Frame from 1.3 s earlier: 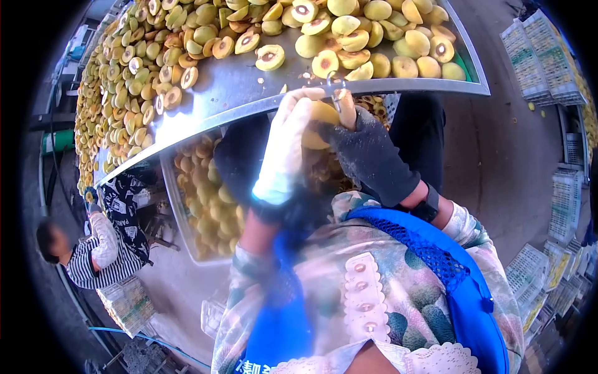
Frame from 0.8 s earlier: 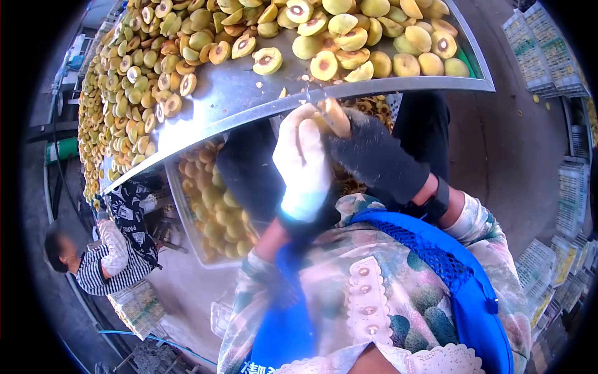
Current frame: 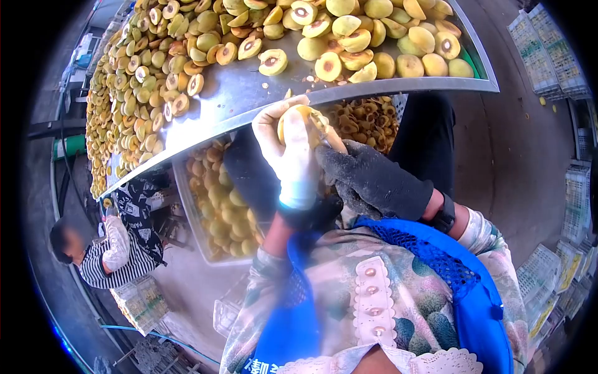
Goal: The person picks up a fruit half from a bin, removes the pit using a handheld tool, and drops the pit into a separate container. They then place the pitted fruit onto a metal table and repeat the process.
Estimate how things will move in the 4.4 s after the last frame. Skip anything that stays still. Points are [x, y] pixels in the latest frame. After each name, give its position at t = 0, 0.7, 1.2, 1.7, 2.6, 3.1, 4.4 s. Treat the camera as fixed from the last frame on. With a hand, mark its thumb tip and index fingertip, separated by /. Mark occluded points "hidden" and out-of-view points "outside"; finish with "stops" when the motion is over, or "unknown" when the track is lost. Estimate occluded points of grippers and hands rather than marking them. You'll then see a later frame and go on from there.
wooden-handled pitting knife: [331, 137] [338, 150] [324, 153] [271, 182] [343, 140] [344, 100] [331, 153]
yellow peach half: [300, 126] [323, 131] [312, 135] [249, 168] hidden hidden hidden
yellow peach half: [272, 62] [272, 62] [272, 62] [272, 62] [272, 62] [268, 66] [309, 132]
left hand: [288, 112]/[289, 104] [307, 108]/[329, 105] [309, 114]/[323, 116] [225, 160]/[250, 147] [258, 67]/[247, 50] [254, 54]/[262, 52] [281, 111]/[314, 122]
right hand: [323, 164]/[318, 167] [335, 172]/[327, 179] [330, 171]/[325, 182] [287, 198]/[289, 213] [359, 171]/[340, 155] [340, 110]/[336, 124] [337, 179]/[329, 165]

